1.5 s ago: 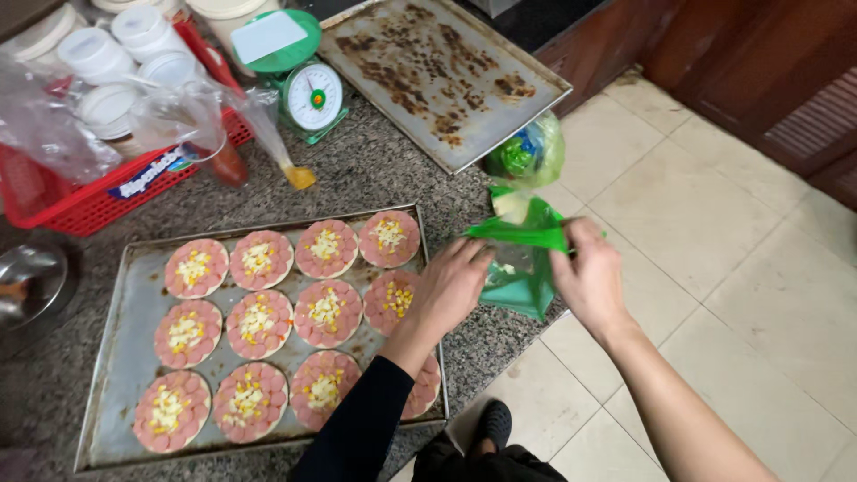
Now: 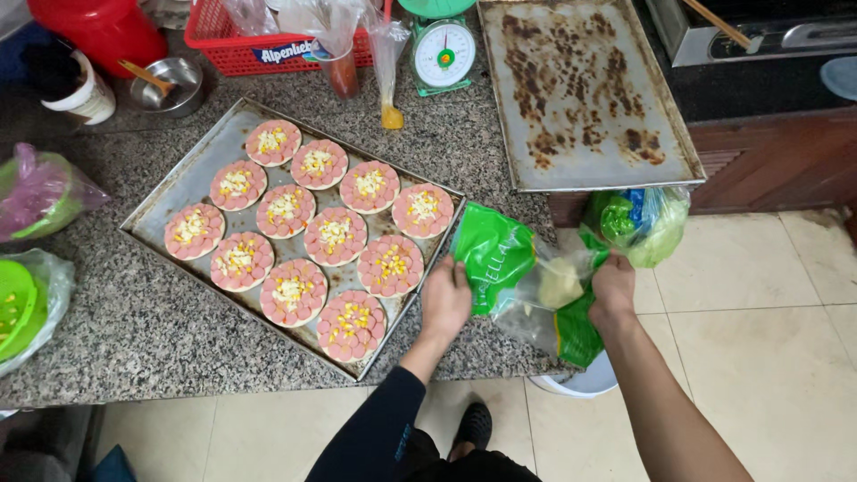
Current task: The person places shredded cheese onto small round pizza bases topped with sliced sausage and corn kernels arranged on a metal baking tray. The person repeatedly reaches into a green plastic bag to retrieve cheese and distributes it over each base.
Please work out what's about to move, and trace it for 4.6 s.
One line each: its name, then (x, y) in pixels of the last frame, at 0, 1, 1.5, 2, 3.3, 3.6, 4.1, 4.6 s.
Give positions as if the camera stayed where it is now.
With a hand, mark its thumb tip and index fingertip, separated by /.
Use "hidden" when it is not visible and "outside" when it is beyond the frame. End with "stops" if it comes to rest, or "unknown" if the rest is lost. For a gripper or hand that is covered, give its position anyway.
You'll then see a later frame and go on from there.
green plastic cheese bag: (533, 284) (534, 297) (523, 273) (536, 280) (539, 282) (540, 277) (529, 285) (521, 268)
clump of shredded cheese: hidden hidden hidden hidden (499, 266) (496, 267) (433, 252) (394, 232)
left hand: (458, 263)/(458, 262) (505, 306)/(510, 271) (480, 284)/(452, 252) (515, 332)/(516, 320) (493, 273)/(490, 259) (488, 272)/(487, 266) (436, 258)/(438, 247) (393, 240)/(401, 233)
right hand: (608, 250)/(602, 238) (557, 277)/(558, 264) (532, 317)/(560, 284) (527, 293)/(542, 284) (509, 270)/(528, 272) (507, 272)/(531, 280) (518, 275)/(541, 261) (445, 270)/(518, 236)

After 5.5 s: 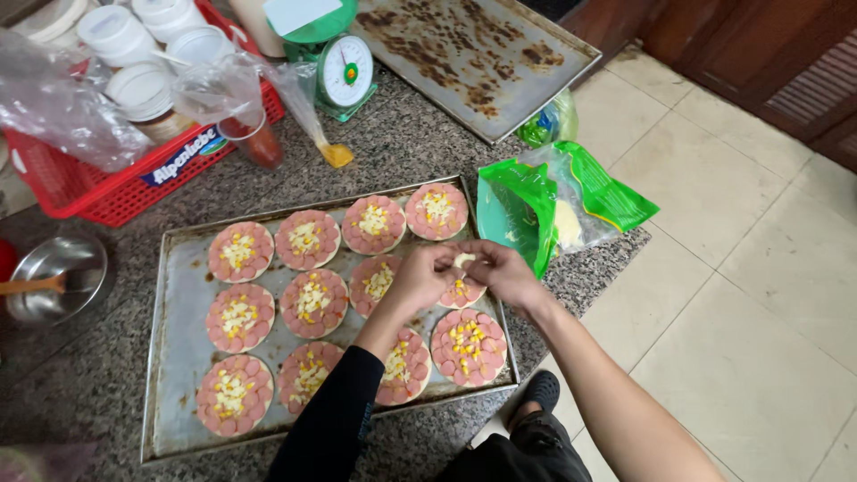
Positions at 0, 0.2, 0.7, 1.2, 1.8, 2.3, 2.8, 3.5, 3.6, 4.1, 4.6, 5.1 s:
clump of shredded cheese: (463, 260) (462, 262) (458, 264) (466, 265) (463, 262) (460, 266) (460, 266) (458, 264) (459, 264) (481, 268) (475, 262) (464, 265)
left hand: (457, 270)/(461, 255) (456, 270)/(456, 261) (451, 262)/(452, 255) (455, 269)/(454, 262) (452, 261)/(454, 254) (448, 259)/(447, 260) (449, 252)/(454, 248) (448, 254)/(451, 253) (451, 253)/(451, 253) (451, 244)/(452, 245) (464, 262)/(466, 247) (458, 256)/(463, 253)
right hand: (465, 267)/(459, 252) (461, 269)/(459, 256) (464, 262)/(462, 258) (460, 269)/(460, 267) (466, 262)/(463, 263) (467, 266)/(467, 270) (469, 267)/(468, 271) (468, 271)/(465, 271) (469, 268)/(466, 266) (483, 255)/(472, 268) (483, 262)/(471, 255) (466, 273)/(455, 253)

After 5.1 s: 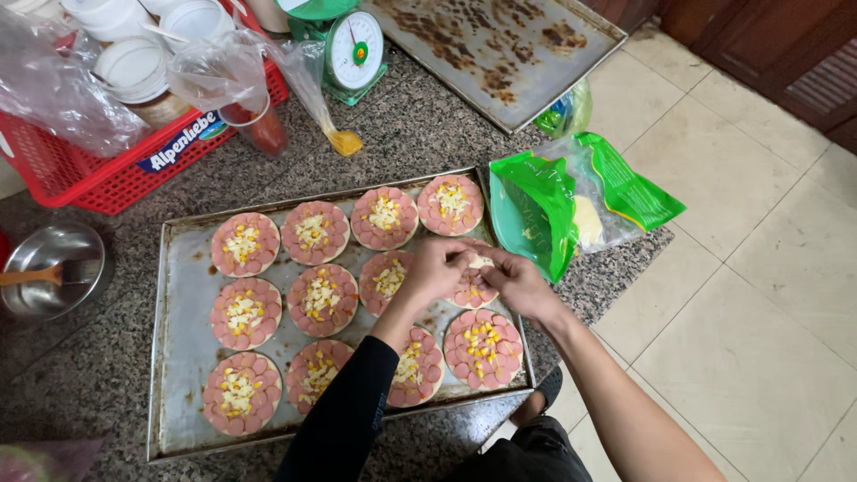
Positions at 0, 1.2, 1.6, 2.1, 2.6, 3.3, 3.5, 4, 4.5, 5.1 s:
clump of shredded cheese: (479, 262) (477, 255) (484, 256) (483, 252) (489, 251) (483, 245) (485, 249) (484, 250) (489, 226) (485, 229)
left hand: (473, 253)/(478, 250) (466, 254)/(466, 245) (465, 257)/(469, 246) (472, 259)/(474, 243) (480, 263)/(475, 246) (473, 256)/(468, 246) (472, 254)/(468, 247) (460, 242)/(462, 241) (412, 140)/(414, 139) (421, 149)/(430, 143)
right hand: (482, 271)/(469, 249) (491, 258)/(475, 252) (501, 245)/(484, 247) (497, 253)/(487, 243) (489, 254)/(484, 240) (485, 254)/(479, 245) (482, 254)/(475, 242) (491, 248)/(484, 242) (497, 225)/(490, 218) (491, 229)/(482, 215)

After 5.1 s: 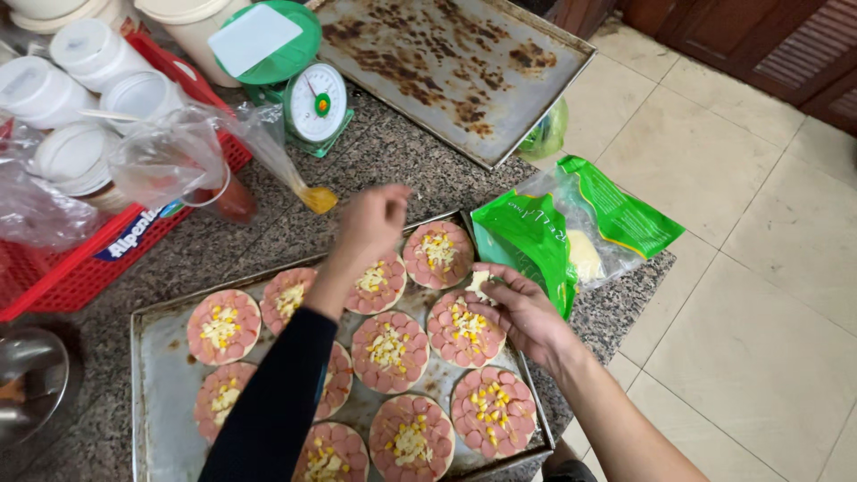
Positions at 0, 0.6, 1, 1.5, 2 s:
clump of shredded cheese: (479, 284) (483, 312) (469, 314) (479, 317) (480, 314)
left hand: (400, 205)/(409, 196) (468, 311)/(465, 308) (460, 317)/(457, 316) (452, 318)/(451, 314) (461, 311)/(459, 306)
right hand: (487, 285)/(474, 268) (479, 311)/(476, 315) (487, 315)/(476, 317) (479, 323)/(475, 320) (481, 311)/(478, 311)

